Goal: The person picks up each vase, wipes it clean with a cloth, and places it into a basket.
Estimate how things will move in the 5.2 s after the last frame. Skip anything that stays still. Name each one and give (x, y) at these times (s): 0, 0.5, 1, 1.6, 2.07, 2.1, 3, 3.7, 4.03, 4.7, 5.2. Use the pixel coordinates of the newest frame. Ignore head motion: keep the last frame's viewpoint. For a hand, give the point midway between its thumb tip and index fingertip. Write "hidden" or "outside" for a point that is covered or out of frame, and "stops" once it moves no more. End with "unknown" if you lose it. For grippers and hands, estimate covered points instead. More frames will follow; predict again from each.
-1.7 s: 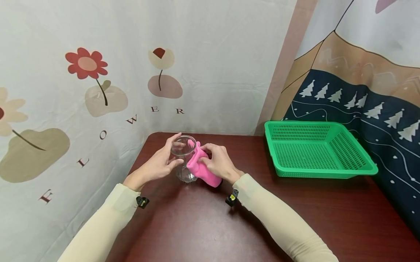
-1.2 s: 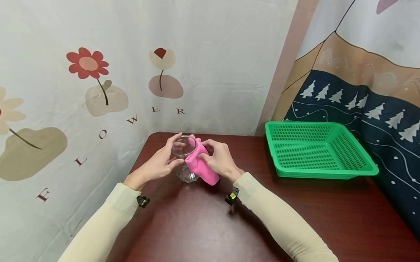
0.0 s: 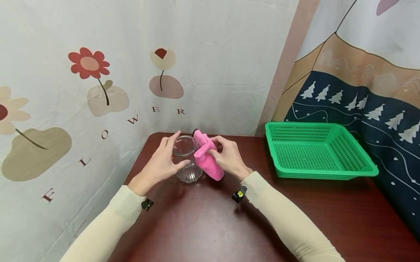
pink cloth: (207, 157) (213, 155) (212, 156) (207, 162) (204, 165) (204, 165) (208, 176) (211, 179) (211, 179) (208, 176) (206, 171)
right hand: (203, 146) (209, 144) (208, 145) (199, 149) (194, 155) (193, 156) (196, 169) (198, 174) (198, 174) (197, 167) (194, 161)

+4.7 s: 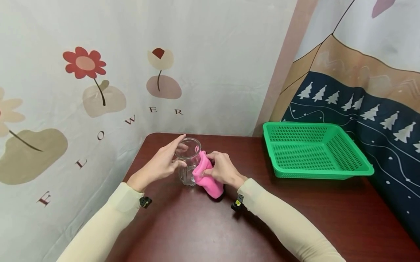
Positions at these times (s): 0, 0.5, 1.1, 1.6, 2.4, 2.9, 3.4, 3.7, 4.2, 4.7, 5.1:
pink cloth: (207, 177) (204, 172) (204, 166) (202, 166) (203, 170) (207, 177) (210, 181) (211, 182) (210, 182) (208, 179) (206, 175)
right hand: (195, 168) (193, 162) (195, 154) (195, 154) (193, 160) (196, 168) (198, 171) (200, 176) (197, 174) (197, 172) (195, 167)

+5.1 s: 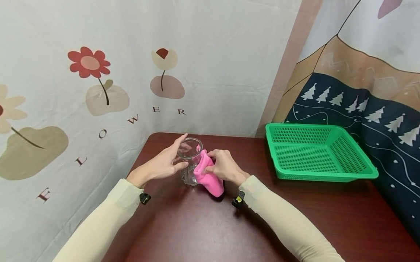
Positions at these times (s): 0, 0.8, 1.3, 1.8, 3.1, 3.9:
pink cloth: (207, 175) (204, 167) (204, 164) (204, 164) (203, 168) (210, 177)
right hand: (197, 167) (197, 155) (198, 151) (198, 152) (196, 157) (199, 169)

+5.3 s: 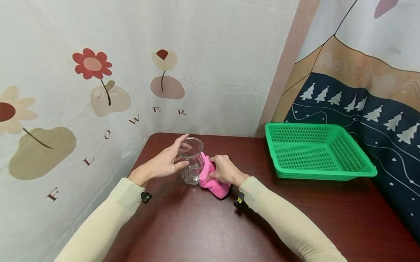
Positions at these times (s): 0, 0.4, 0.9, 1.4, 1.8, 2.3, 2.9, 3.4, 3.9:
pink cloth: (212, 180) (211, 179) (207, 174) (205, 169) (206, 163) (206, 164) (204, 166) (204, 168) (209, 175)
right hand: (201, 175) (199, 170) (197, 165) (197, 157) (196, 150) (196, 151) (196, 155) (193, 160) (196, 167)

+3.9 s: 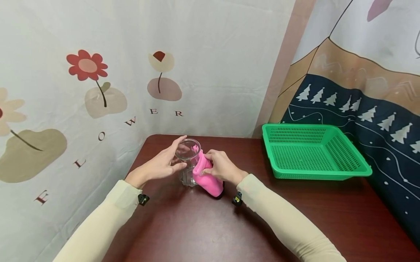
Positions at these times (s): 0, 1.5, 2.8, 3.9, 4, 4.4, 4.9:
pink cloth: (207, 176) (210, 181) (205, 174) (203, 166) stops
right hand: (194, 168) (198, 173) (194, 165) (195, 153) stops

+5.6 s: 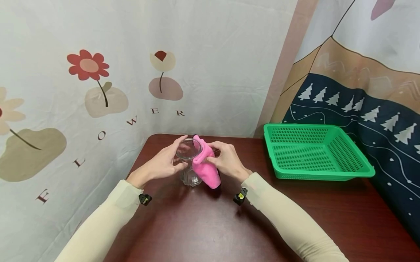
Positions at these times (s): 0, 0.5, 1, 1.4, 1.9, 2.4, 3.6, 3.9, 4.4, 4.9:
pink cloth: (205, 165) (208, 163) (212, 162) (213, 161) (215, 161) (212, 165) (211, 175) (214, 178) (217, 182) (217, 183)
right hand: (199, 152) (202, 151) (206, 151) (207, 150) (209, 150) (203, 152) (201, 167) (204, 172) (207, 176) (204, 172)

